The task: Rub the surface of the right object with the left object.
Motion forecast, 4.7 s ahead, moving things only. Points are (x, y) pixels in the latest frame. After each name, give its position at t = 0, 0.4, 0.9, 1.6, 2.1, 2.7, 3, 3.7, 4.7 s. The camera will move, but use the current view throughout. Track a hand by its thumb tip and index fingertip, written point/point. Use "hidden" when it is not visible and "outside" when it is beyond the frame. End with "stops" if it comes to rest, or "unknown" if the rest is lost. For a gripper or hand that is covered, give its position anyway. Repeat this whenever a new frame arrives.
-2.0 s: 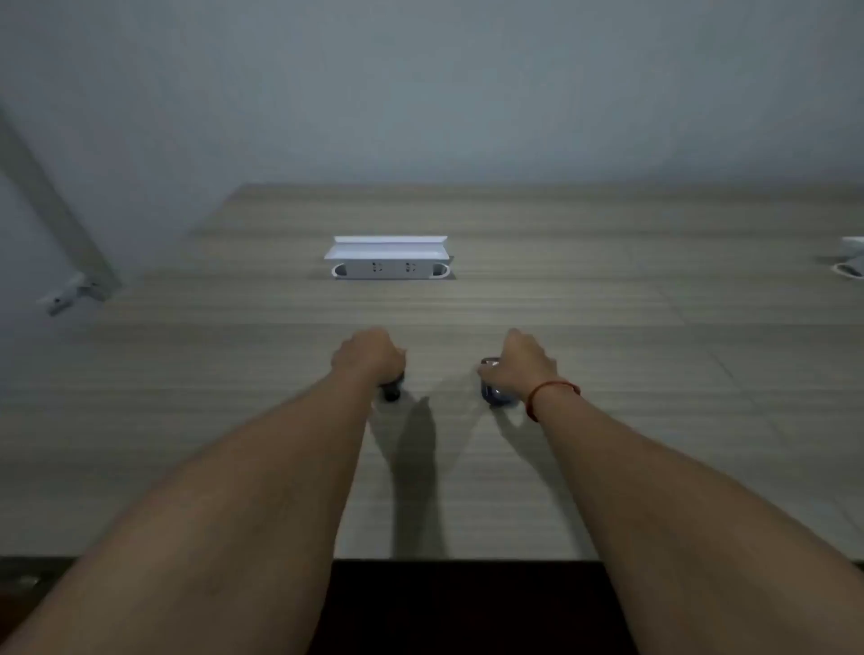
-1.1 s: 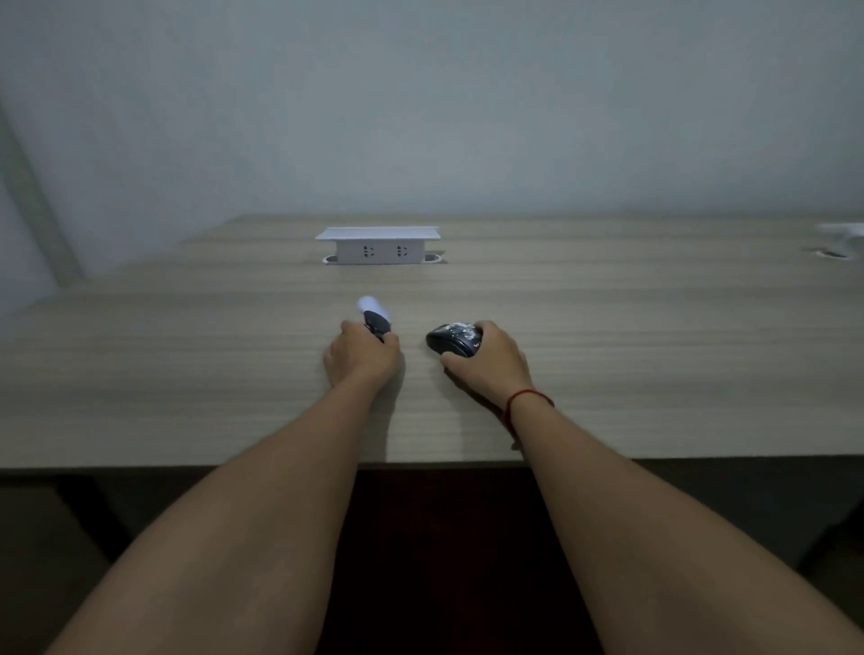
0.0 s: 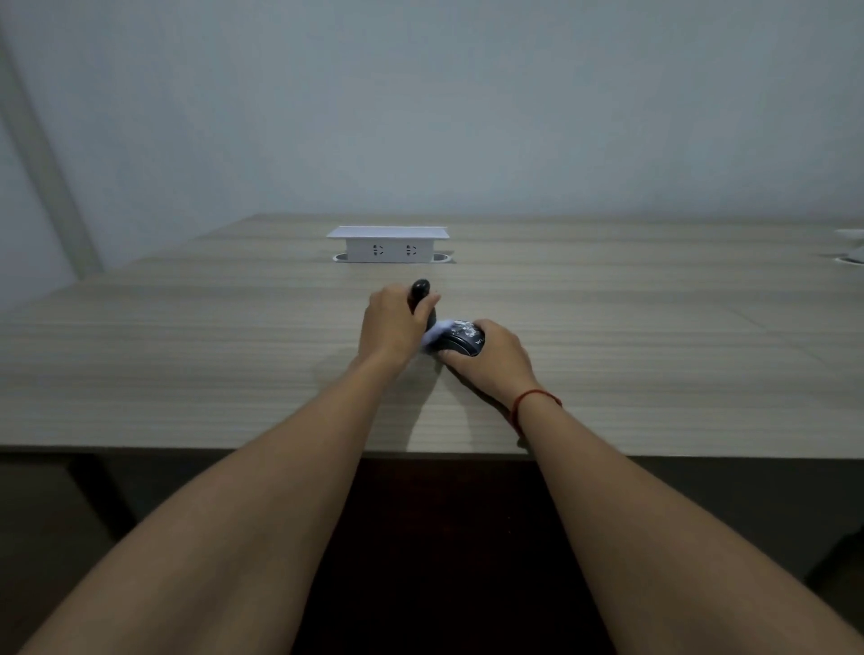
black-handled brush with white bristles: (427, 313) (423, 301) (421, 303) (434, 301) (432, 303) (424, 308) (473, 301) (417, 294) (402, 312)
dark computer mouse: (458, 339) (458, 340) (460, 343) (462, 343) (465, 340) (463, 340) (476, 343) (455, 342) (452, 343)
left hand: (435, 288)/(420, 311) (425, 272)/(414, 302) (422, 276)/(412, 299) (436, 279)/(427, 302) (429, 281)/(422, 302) (424, 289)/(417, 308) (479, 282)/(463, 299) (419, 278)/(411, 294) (399, 300)/(392, 309)

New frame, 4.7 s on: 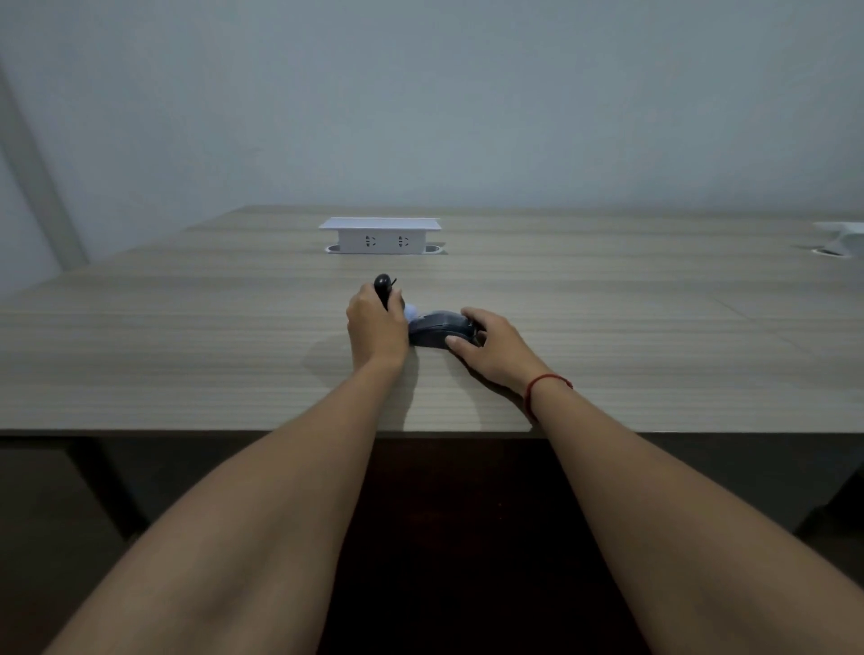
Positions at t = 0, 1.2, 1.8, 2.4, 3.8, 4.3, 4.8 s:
black-handled brush with white bristles: (396, 300) (409, 307) (423, 290) (413, 313) (424, 303) (424, 295) (423, 302)
left hand: (392, 288)/(385, 296) (411, 291)/(398, 302) (422, 275)/(415, 284) (415, 295)/(406, 308) (432, 290)/(419, 302) (429, 280)/(417, 294) (428, 285)/(418, 295)
right hand: (449, 339)/(463, 310) (448, 316)/(472, 310) (448, 319)/(475, 310) (468, 309)/(474, 325) (424, 353)/(462, 328) (421, 350)/(463, 314) (430, 348)/(466, 312)

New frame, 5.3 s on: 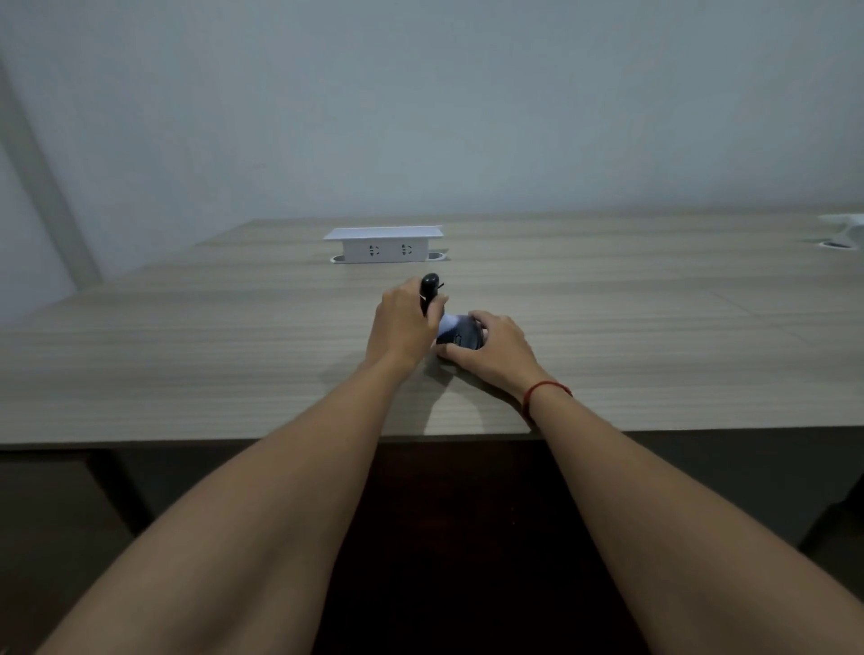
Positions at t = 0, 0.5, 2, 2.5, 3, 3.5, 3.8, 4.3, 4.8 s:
black-handled brush with white bristles: (436, 304) (419, 318) (412, 311) (413, 312) (432, 322) (429, 340) (427, 330) (435, 334) (441, 329)
left hand: (440, 289)/(427, 295) (424, 307)/(416, 311) (410, 294)/(402, 307) (411, 290)/(405, 307) (427, 309)/(423, 322) (428, 325)/(424, 335) (426, 319)/(423, 326) (434, 324)/(431, 333) (440, 319)/(438, 328)
right hand: (436, 350)/(466, 316) (442, 353)/(463, 321) (444, 354)/(467, 319) (460, 334)/(467, 328) (455, 335)/(465, 328) (457, 332)/(476, 317) (457, 331)/(467, 327) (472, 321)/(478, 318) (474, 319)/(475, 324)

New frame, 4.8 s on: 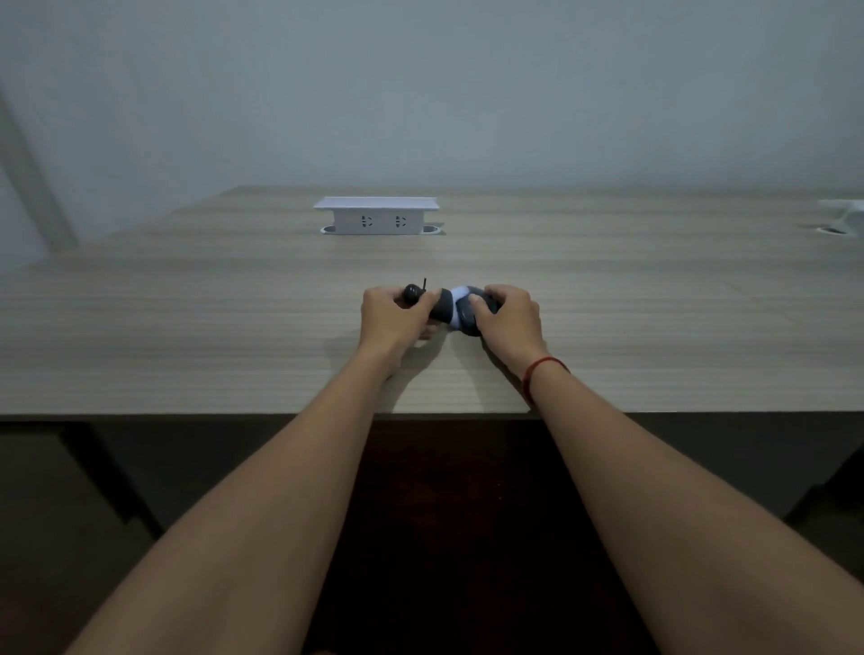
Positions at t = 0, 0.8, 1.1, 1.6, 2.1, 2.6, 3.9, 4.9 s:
black-handled brush with white bristles: (437, 304) (422, 267) (405, 298) (400, 295) (440, 286) (442, 280) (459, 276) (418, 303)
dark computer mouse: (474, 309) (455, 312) (454, 312) (455, 311) (470, 309) (465, 307) (460, 314) (458, 323)
left hand: (437, 293)/(435, 303) (423, 237)/(405, 260) (408, 272)/(389, 283) (398, 272)/(384, 287) (439, 259)/(426, 273) (448, 256)/(432, 270) (467, 246)/(442, 259) (406, 269)/(405, 303)
right hand: (472, 295)/(472, 299) (439, 328)/(464, 290) (439, 330)/(467, 293) (471, 319)/(479, 279) (442, 312)/(468, 299) (431, 316)/(480, 291) (427, 328)/(472, 292) (465, 297)/(455, 306)

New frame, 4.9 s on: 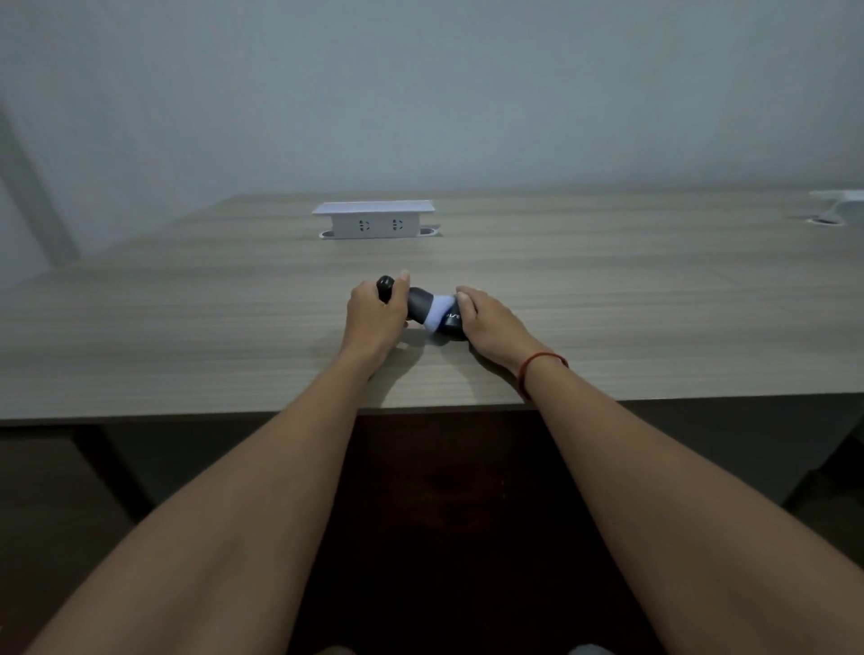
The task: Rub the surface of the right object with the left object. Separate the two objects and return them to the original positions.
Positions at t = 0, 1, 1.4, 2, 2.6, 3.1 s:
black-handled brush with white bristles: (416, 303) (432, 298) (434, 302) (413, 311) (414, 286) (409, 286)
dark computer mouse: (455, 321) (460, 328) (466, 323) (464, 317) (468, 285) (474, 284)
left hand: (403, 270)/(403, 303) (416, 267)/(417, 293) (423, 271)/(418, 294) (419, 296)/(384, 295) (421, 288)/(395, 283) (432, 298)/(368, 268)
right hand: (461, 295)/(452, 305) (465, 293)/(461, 314) (470, 290)/(464, 308) (476, 292)/(485, 284) (459, 283)/(471, 287) (452, 286)/(488, 277)

